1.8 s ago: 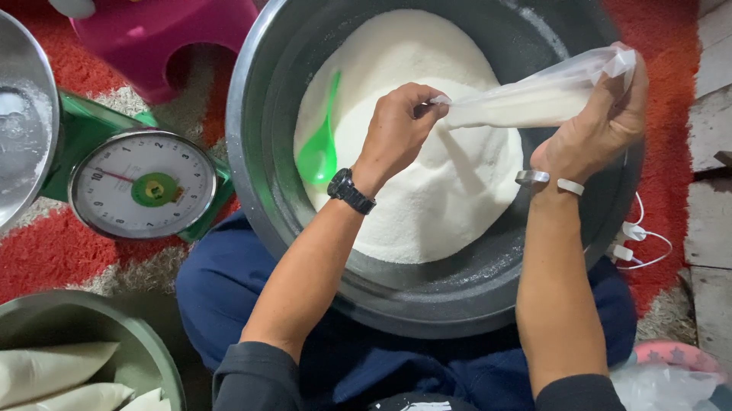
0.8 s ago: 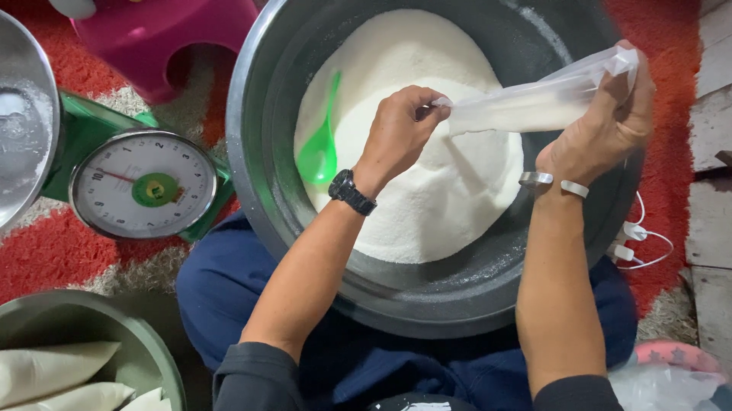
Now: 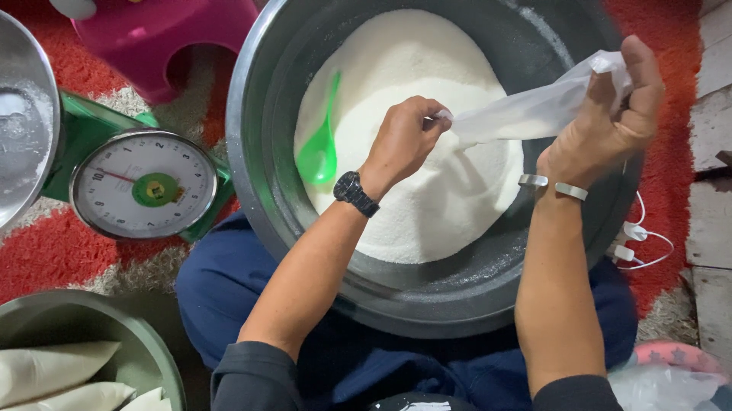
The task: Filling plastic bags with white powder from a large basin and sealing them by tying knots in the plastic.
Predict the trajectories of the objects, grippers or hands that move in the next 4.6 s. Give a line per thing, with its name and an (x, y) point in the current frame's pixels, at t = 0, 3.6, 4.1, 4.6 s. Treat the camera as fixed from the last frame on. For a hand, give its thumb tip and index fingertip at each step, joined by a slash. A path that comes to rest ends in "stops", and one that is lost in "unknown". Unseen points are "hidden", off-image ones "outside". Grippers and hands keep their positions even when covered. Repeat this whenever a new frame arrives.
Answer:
clear plastic bag of white powder: (144, 403) outside outside outside
left hand: (445, 124)/(447, 121) outside outside outside

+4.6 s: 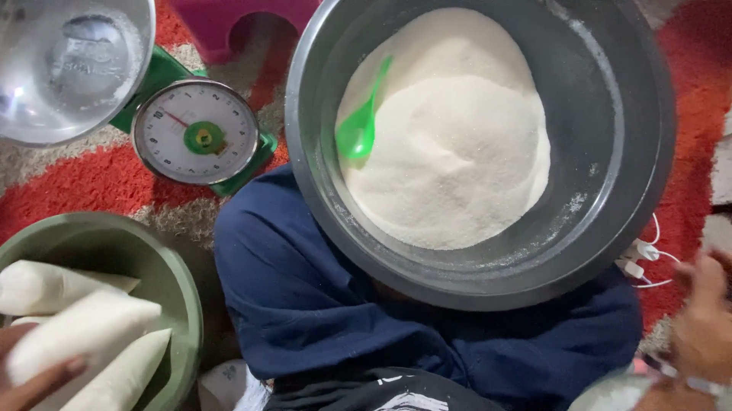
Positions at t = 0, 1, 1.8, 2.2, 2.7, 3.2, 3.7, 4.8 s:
clear plastic bag of white powder: (80, 340) (462, 116) (478, 116) (480, 115) (478, 121) (469, 125) stops
left hand: (79, 371)/(74, 344) (448, 113)/(461, 88) (479, 105)/(486, 99) (477, 95)/(481, 92) (470, 111)/(478, 103) (474, 109)/(482, 104) (478, 111)/(479, 106) (476, 104)/(472, 107)
right hand: (712, 263)/(704, 254) (448, 151)/(462, 93) (453, 142)/(484, 82) (468, 134)/(489, 90) (465, 130)/(489, 106) (483, 109)/(483, 104) (490, 105)/(485, 107) (480, 111)/(484, 101)

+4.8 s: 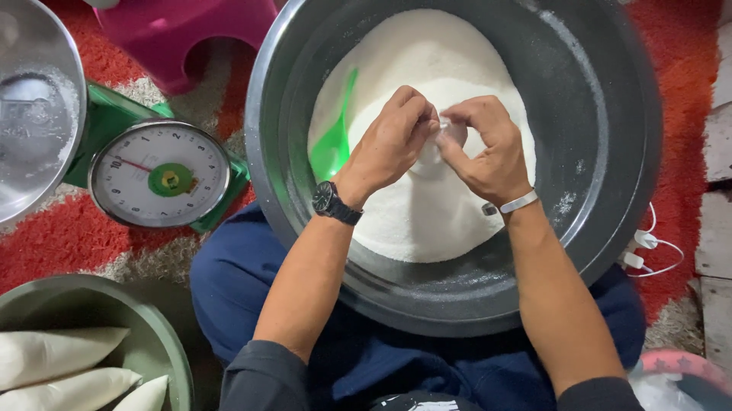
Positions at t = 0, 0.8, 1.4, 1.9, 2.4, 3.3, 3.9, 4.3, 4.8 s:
left hand: (435, 120)/(432, 124) (440, 143)/(440, 123) (438, 137)/(449, 132) (442, 122)/(449, 119) (434, 124)/(436, 124) (439, 131)/(446, 129) (437, 136)/(445, 126) (437, 128)/(436, 127) (440, 136)/(441, 136)
right hand: (442, 129)/(444, 117) (449, 133)/(452, 129) (460, 124)/(454, 126) (455, 125)/(451, 130) (448, 133)/(452, 127) (449, 131)/(447, 128) (451, 134)/(446, 134) (448, 132)/(448, 129) (453, 136)/(444, 133)

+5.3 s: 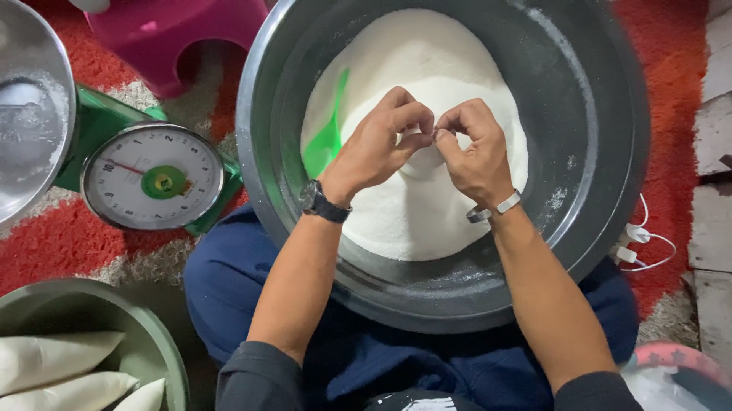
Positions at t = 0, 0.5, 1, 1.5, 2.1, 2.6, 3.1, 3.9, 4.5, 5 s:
clear plastic bag of white powder: (421, 155) (421, 154) (422, 154) (425, 151) (421, 150) (421, 149) (424, 144) (429, 144) (430, 138) (432, 145)
left hand: (429, 140)/(428, 135) (428, 138)/(426, 131) (426, 139)/(424, 130) (430, 138)/(427, 128) (427, 122)/(424, 115) (413, 136)/(432, 124) (408, 124)/(413, 115) (418, 127)/(428, 120) (418, 113)/(423, 93) (435, 124)/(440, 113)
right hand: (442, 131)/(438, 131) (443, 130)/(440, 128) (443, 130)/(442, 127) (449, 125)/(444, 126) (441, 136)/(448, 131) (436, 135)/(436, 130) (448, 124)/(451, 123) (452, 123)/(449, 119) (469, 119)/(470, 110) (435, 131)/(450, 106)

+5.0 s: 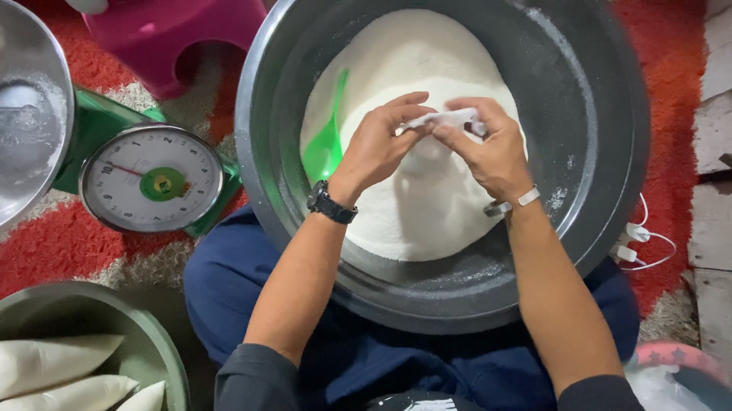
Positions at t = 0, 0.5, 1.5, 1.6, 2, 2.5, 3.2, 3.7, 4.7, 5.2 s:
clear plastic bag of white powder: (430, 146) (431, 139) (430, 133) (429, 133) (431, 140) (435, 132) (451, 123) (455, 86) (534, 49) (537, 50)
left hand: (434, 124)/(438, 113) (425, 114)/(431, 105) (416, 108)/(401, 47) (424, 133)/(390, 46) (437, 123)/(446, 109) (433, 104)/(439, 95) (464, 112)/(464, 97) (468, 58)/(478, 43) (442, 67)/(446, 56) (429, 75)/(442, 61)
right hand: (433, 132)/(448, 106) (463, 117)/(466, 109) (478, 107)/(488, 93) (469, 120)/(488, 77) (452, 119)/(452, 114) (485, 99)/(484, 92) (466, 85)/(468, 76) (513, 77)/(445, 153) (558, 68)/(539, 47) (552, 67)/(569, 43)

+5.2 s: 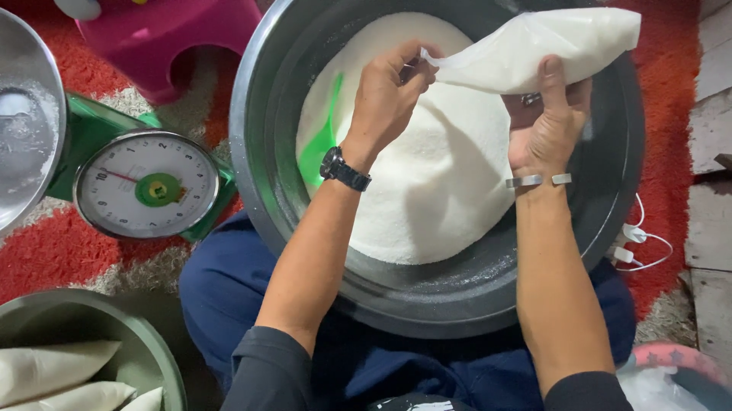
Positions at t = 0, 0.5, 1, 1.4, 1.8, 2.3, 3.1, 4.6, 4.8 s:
clear plastic bag of white powder: (535, 51) (537, 52) (545, 53) (548, 58) (549, 62) (552, 72) (553, 79) (512, 70) (510, 60)
left hand: (427, 76)/(440, 62) (428, 76)/(440, 62) (436, 76)/(445, 66) (439, 80)/(447, 72) (444, 87)/(448, 82) (449, 103)/(455, 96) (449, 117)/(452, 118) (471, 146)/(460, 71) (440, 107)/(458, 90)
right hand: (550, 69)/(567, 45) (558, 72)/(582, 44) (570, 69)/(604, 43) (580, 68)/(606, 45) (589, 68)/(614, 47) (603, 66)/(612, 51) (627, 64)/(590, 69) (555, 112)/(542, 34) (552, 91)/(585, 25)

